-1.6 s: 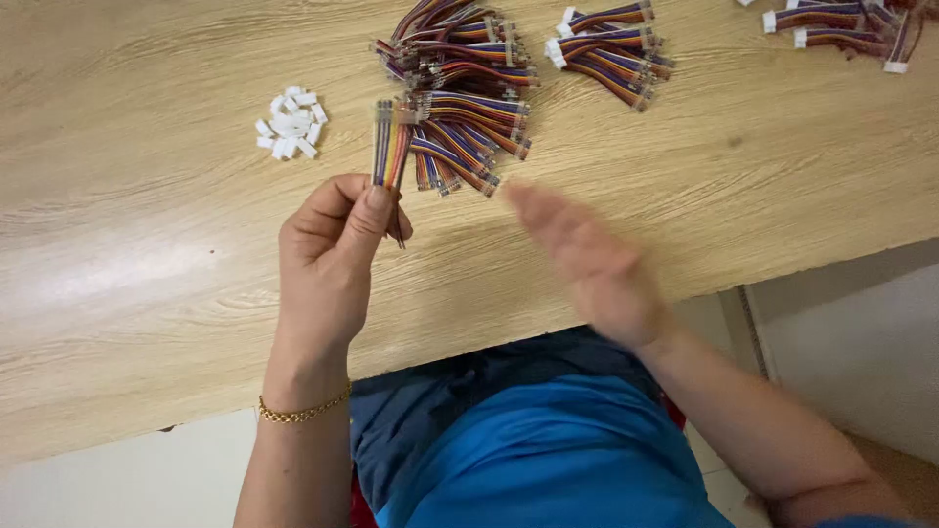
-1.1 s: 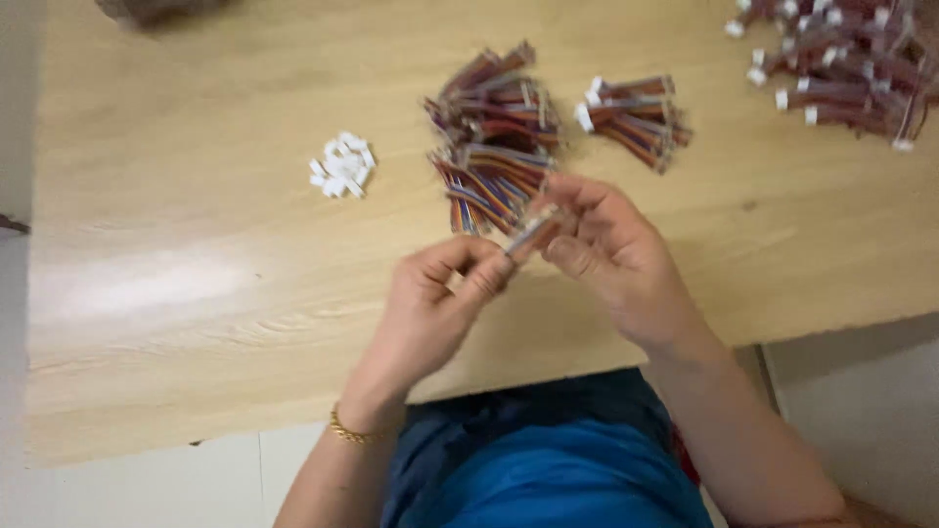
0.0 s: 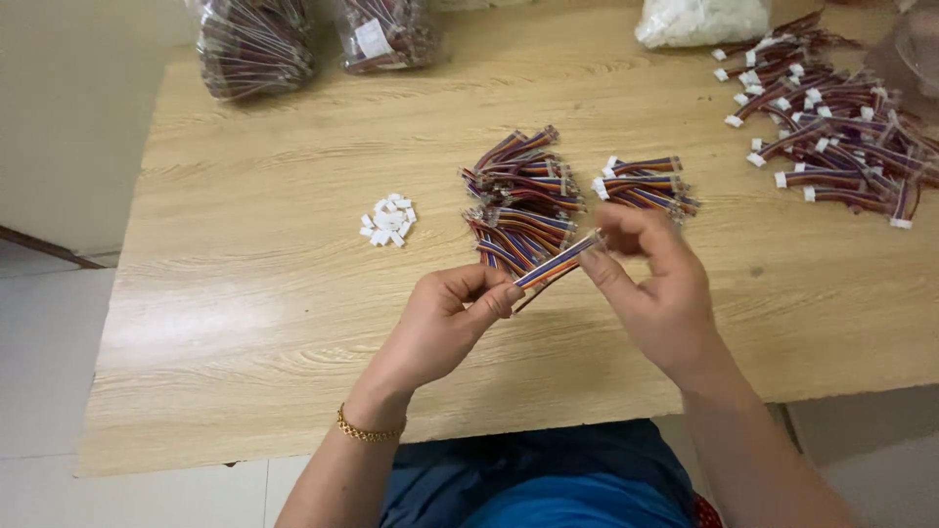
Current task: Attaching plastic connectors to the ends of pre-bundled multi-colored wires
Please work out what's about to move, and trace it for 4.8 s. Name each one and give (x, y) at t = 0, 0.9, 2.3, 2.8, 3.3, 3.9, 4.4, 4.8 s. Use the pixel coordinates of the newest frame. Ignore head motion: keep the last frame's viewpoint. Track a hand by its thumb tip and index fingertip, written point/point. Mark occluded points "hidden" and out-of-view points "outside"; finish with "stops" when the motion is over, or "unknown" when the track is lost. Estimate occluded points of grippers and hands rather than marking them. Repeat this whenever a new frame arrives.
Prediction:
multi-colored wire bundle: (555, 265) (541, 269) (469, 211) (492, 177) (511, 186) (481, 221) (489, 213) (489, 212)
white plastic connector: hidden hidden hidden hidden (482, 196) (444, 219) stops
left hand: (517, 288)/(518, 296) (520, 280)/(521, 278) (391, 243)/(406, 235) (415, 192)/(425, 177) (472, 205)/(471, 184) (428, 217)/(435, 197) (442, 221)/(448, 188) (444, 223)/(437, 181)
right hand: (581, 253)/(596, 216) (531, 268)/(537, 274) (454, 208)/(455, 218) (485, 185)/(481, 195) (497, 188)/(492, 194) (476, 236)/(479, 245) (486, 221)/(484, 234) (484, 216)/(480, 231)

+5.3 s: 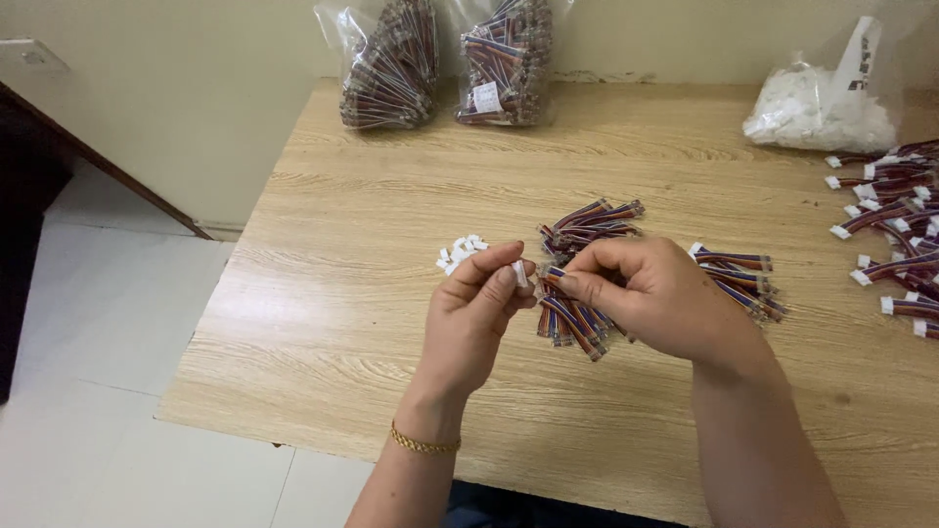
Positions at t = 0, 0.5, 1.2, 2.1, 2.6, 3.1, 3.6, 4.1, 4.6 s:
left hand: (509, 275)/(518, 248) (513, 275)/(528, 256) (516, 276)/(530, 256) (520, 276)/(533, 257) (523, 280)/(533, 261) stops

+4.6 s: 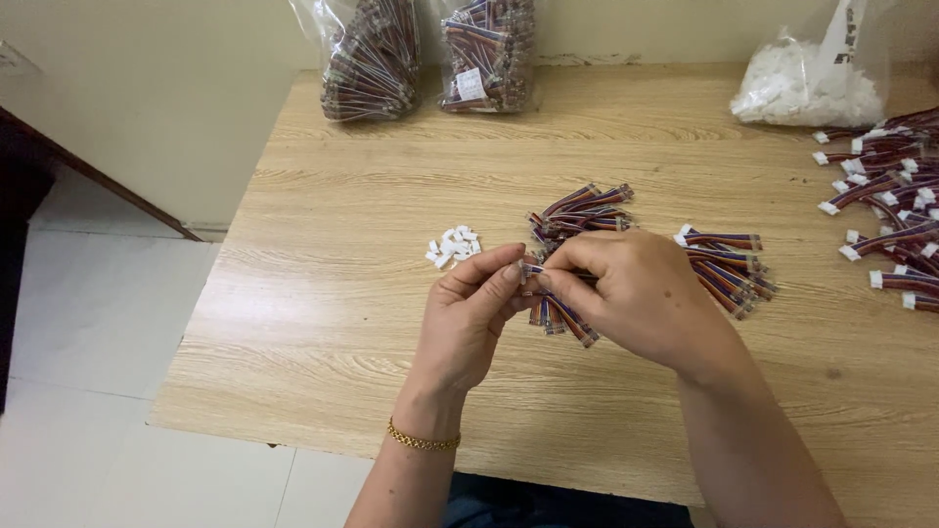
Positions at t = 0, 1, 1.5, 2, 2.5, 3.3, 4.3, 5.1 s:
multi-colored wire bundle: (549, 271) (546, 272) (541, 274) (535, 274) (534, 272) (527, 274) (538, 276) (525, 281)

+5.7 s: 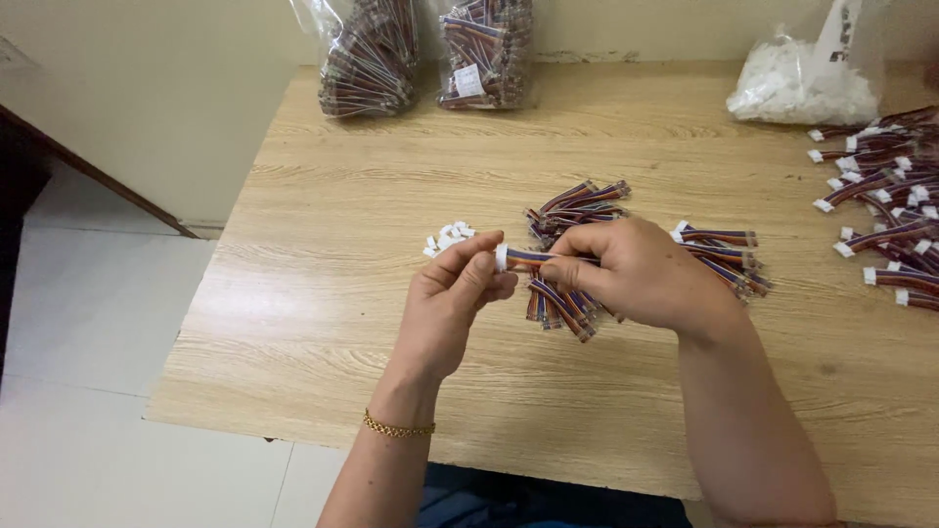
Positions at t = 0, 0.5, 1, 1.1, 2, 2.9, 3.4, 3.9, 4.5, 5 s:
left hand: (488, 257)/(499, 239) (504, 266)/(511, 270) (519, 272)/(522, 270) (512, 275)/(514, 266) (497, 273)/(506, 256) (499, 273)/(507, 256) stops
right hand: (554, 268)/(554, 284) (550, 264)/(550, 280) (530, 266)/(537, 274) (534, 267)/(538, 276) (533, 282)/(544, 292) (535, 275)/(548, 285) (537, 279)/(546, 282) (532, 278)/(545, 288) (530, 267)/(539, 275) (527, 269)/(537, 274)

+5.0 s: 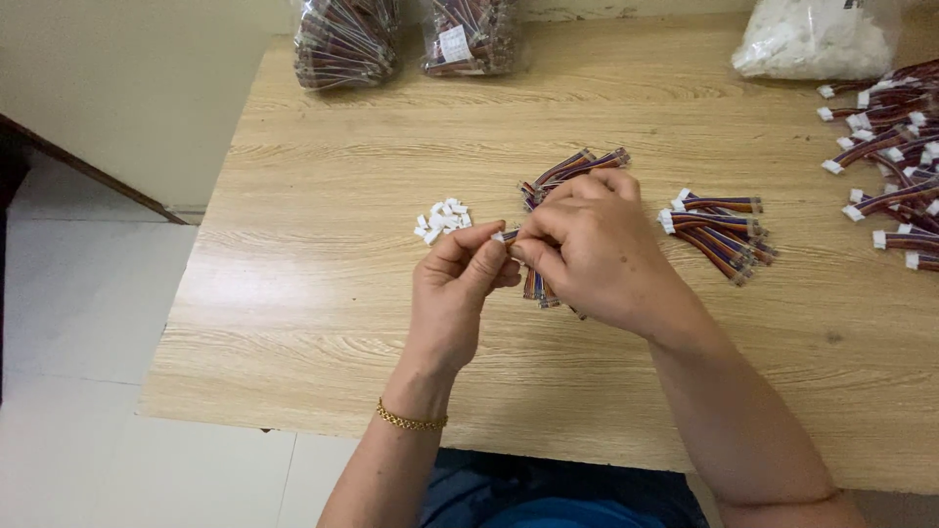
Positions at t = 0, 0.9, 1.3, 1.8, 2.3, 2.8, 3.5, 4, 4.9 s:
multi-colored wire bundle: (515, 238) (700, 199) (724, 199) stops
white plastic connector: (497, 238) (683, 195) stops
multi-colored wire bundle: hidden hidden hidden (588, 245) (598, 243) (577, 294) (587, 289) (592, 287) (551, 344)
left hand: (497, 247)/(499, 230) (553, 295)/(554, 282) (552, 295)/(549, 286) (550, 303)/(549, 294) (532, 305)/(534, 290) (562, 309)/(571, 310) (544, 301)/(552, 312) (543, 308)/(544, 322) (532, 349)/(527, 342)
right hand: (519, 245)/(531, 249) (702, 204)/(696, 202) (598, 296)/(600, 283) (615, 288)/(634, 255) (632, 252)/(639, 240) (600, 286)/(599, 270) (631, 276)/(634, 256) (651, 270)/(650, 245) (549, 346)/(549, 341)

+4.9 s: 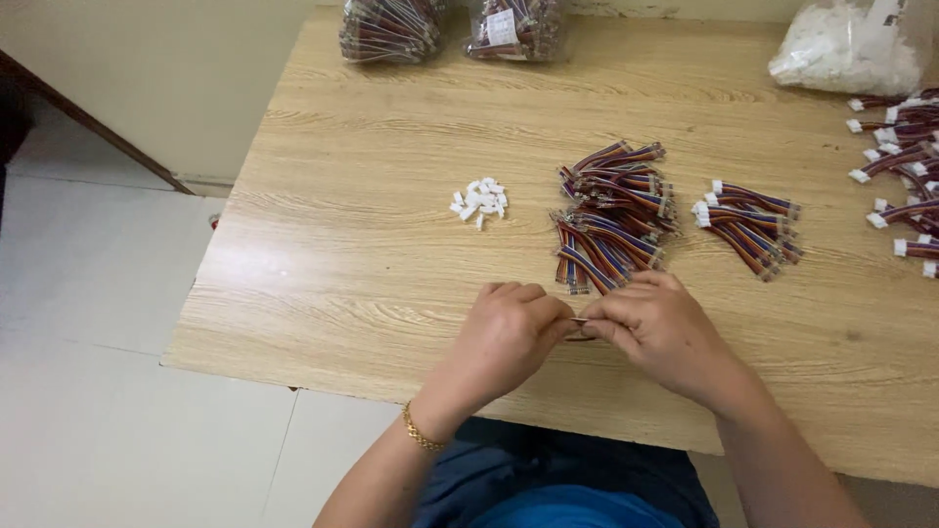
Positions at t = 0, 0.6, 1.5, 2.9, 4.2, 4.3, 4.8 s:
multi-colored wire bundle: (590, 323) (588, 295) (616, 235) (612, 239) (610, 254) stops
white plastic connector: (480, 221) (480, 221) (581, 241) (568, 242) (576, 250) stops
left hand: (570, 327)/(564, 320) (516, 264)/(513, 255) (575, 249)/(574, 238) (555, 242)/(571, 228) (568, 247)/(579, 234) stops
right hand: (586, 326)/(584, 322) (575, 294)/(571, 300) (602, 232)/(604, 258) (604, 240)/(609, 259) (607, 251)/(617, 267) stops

